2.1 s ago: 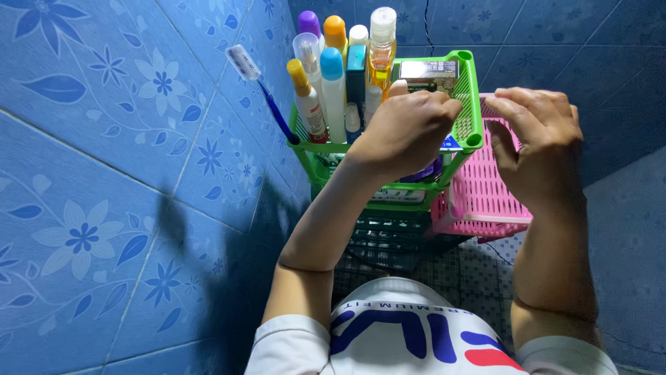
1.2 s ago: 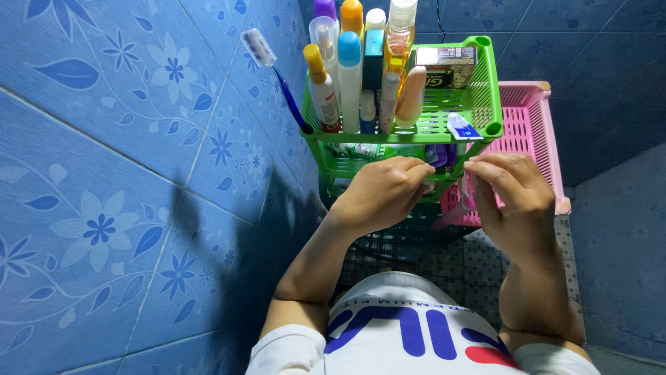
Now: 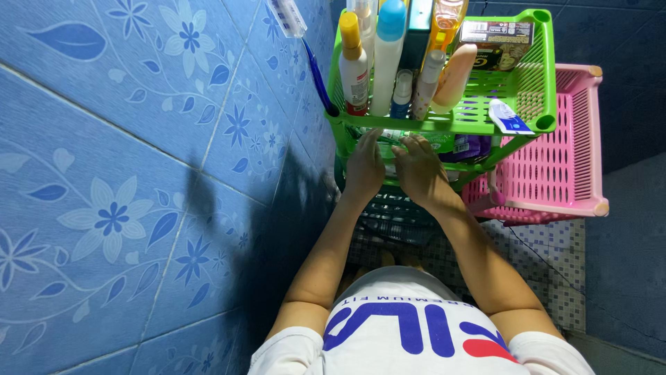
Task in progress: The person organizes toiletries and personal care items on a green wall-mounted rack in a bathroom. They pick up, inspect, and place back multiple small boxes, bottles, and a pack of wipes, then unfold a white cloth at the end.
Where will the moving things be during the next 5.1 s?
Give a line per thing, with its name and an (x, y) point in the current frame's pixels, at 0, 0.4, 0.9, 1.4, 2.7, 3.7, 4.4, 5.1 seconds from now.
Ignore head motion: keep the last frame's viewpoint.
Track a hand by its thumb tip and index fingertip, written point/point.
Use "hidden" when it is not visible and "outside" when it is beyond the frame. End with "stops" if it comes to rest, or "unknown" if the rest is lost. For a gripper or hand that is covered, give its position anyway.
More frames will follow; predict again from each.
green and white Zinc sachet: hidden hidden hidden hidden (424, 167) (488, 192) (555, 106) (539, 46)
left hand: (376, 146)/(379, 130) (371, 141)/(370, 127) (370, 139)/(374, 123) (378, 141)/(378, 125) (417, 168)/(418, 158) (466, 171)/(487, 160) (498, 134)/(506, 89) (510, 117)/(524, 78)
right hand: (397, 159)/(395, 146) (379, 151)/(384, 145) (380, 156)/(382, 133) (383, 156)/(393, 133) (417, 209)/(415, 182) (508, 179)/(512, 160) (595, 95)/(600, 98) (575, 30)/(578, 34)

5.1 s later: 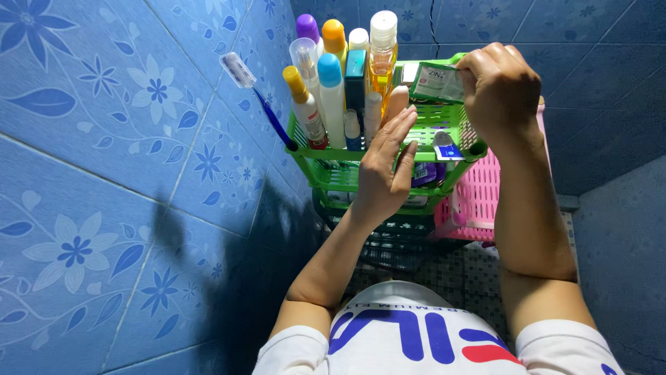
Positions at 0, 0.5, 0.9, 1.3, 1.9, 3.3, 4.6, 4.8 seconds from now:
green and white Zinc sachet: (439, 83) (428, 88) (426, 90) (425, 90) (433, 91) (429, 96) stops
left hand: (413, 145)/(414, 112) (416, 134)/(417, 103) (434, 125)/(434, 88) (445, 115)/(448, 78) (444, 113)/(445, 78) (382, 180)/(384, 154) (320, 174)/(318, 161) (320, 173)/(319, 161)
right hand: (465, 69)/(467, 72) (443, 71)/(448, 74) (440, 73)/(443, 72) (446, 72)/(447, 69) (455, 69)/(462, 69) (408, 167)/(403, 154) (332, 184)/(334, 169) (330, 178)/(341, 173)

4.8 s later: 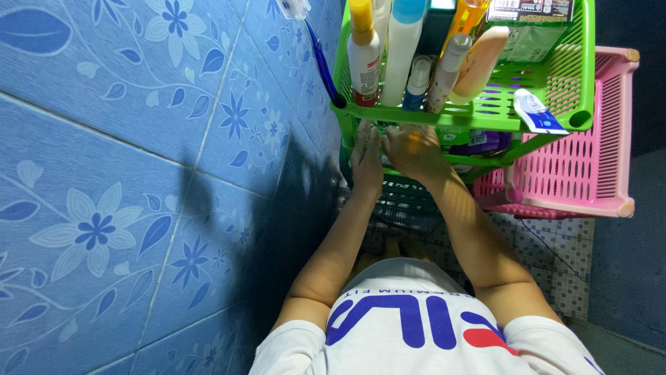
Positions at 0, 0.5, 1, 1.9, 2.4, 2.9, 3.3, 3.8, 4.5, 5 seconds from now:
green and white Zinc sachet: hidden hidden hidden (424, 148) (460, 198) (524, 196) (583, 138) (621, 66) (556, 37) (542, 43)
left hand: (372, 133)/(368, 117) (374, 134)/(369, 118) (386, 134)/(376, 116) (389, 164)/(406, 150) (418, 201)/(447, 185) (487, 215)/(510, 182) (541, 195)/(550, 141) (565, 149)/(564, 98) (577, 128)/(585, 78) (577, 124)/(584, 72)
right hand: (381, 139)/(391, 134) (381, 140)/(392, 122) (389, 159)/(386, 137) (423, 190)/(413, 167) (485, 189)/(483, 167) (557, 184)/(560, 181) (637, 133)/(641, 135) outside (587, 17)/(595, 24) (573, 19)/(578, 21)

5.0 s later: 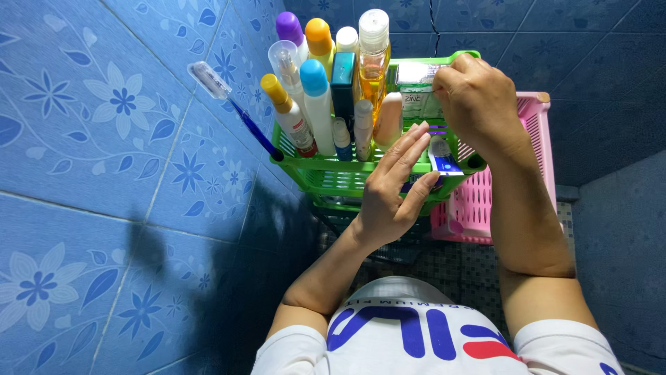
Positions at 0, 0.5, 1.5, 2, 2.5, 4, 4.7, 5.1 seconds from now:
left hand: (435, 177)/(428, 135) (434, 177)/(427, 135) (410, 228)/(404, 189) (369, 242)/(367, 211) (342, 222)/(342, 195) (297, 193)/(292, 175) stops
right hand: (438, 85)/(442, 87) (445, 90)/(453, 89) (429, 190)/(429, 175) (389, 232)/(385, 220) (354, 228)/(351, 220) (304, 198)/(308, 183) (302, 148)/(304, 138) (299, 151)/(302, 135)

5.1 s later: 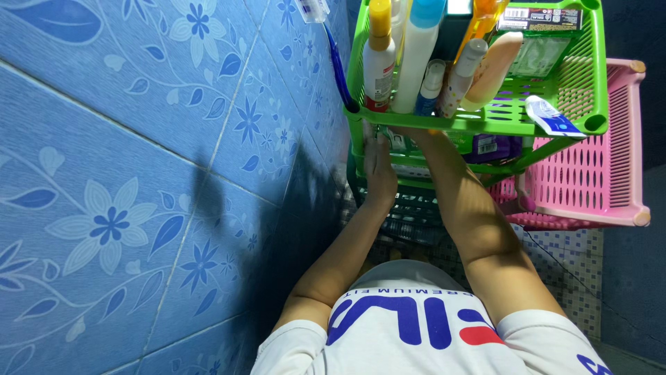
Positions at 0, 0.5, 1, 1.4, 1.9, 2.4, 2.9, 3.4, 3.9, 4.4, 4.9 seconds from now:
green and white Zinc sachet with torn corner: (395, 140) (388, 135) (403, 144) (411, 145) (434, 160) (464, 179) (503, 182) (535, 154) (595, 77) (575, 44) (549, 51)
left hand: (381, 137)/(368, 119) (386, 145)/(372, 125) (388, 147)/(375, 127) (411, 154)/(399, 127) (432, 163)/(432, 142) (456, 190)/(463, 171) (475, 193)/(488, 174) (517, 182)/(518, 162) (545, 154)/(554, 118) (569, 133)/(581, 94) (587, 119)/(598, 76)
right hand: (374, 97)/(378, 80) (386, 148)/(392, 117) (407, 108)/(414, 88) (424, 139)/(420, 127) (453, 164)/(447, 151) (507, 170)/(508, 161) (571, 209)/(579, 207) (612, 164)/(625, 141) outside (645, 28)/(642, 29) (600, 31)/(603, 35)

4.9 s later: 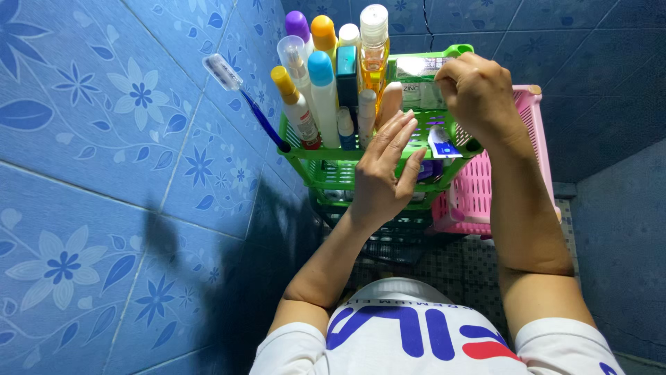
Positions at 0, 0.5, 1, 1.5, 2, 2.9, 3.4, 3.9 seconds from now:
left hand: (421, 151)/(416, 119) (423, 150)/(419, 119) (421, 154)/(418, 122) (414, 178)/(411, 146) (376, 204)/(375, 182) (341, 205)/(338, 187) (329, 194)/(318, 174) (326, 184)/(311, 163)
right hand: (440, 78)/(443, 80) (439, 79)/(447, 80) (452, 109)/(449, 94) (440, 166)/(430, 142) (405, 209)/(392, 188) (356, 219)/(349, 208) (339, 201)/(334, 188) (321, 197)/(313, 171)

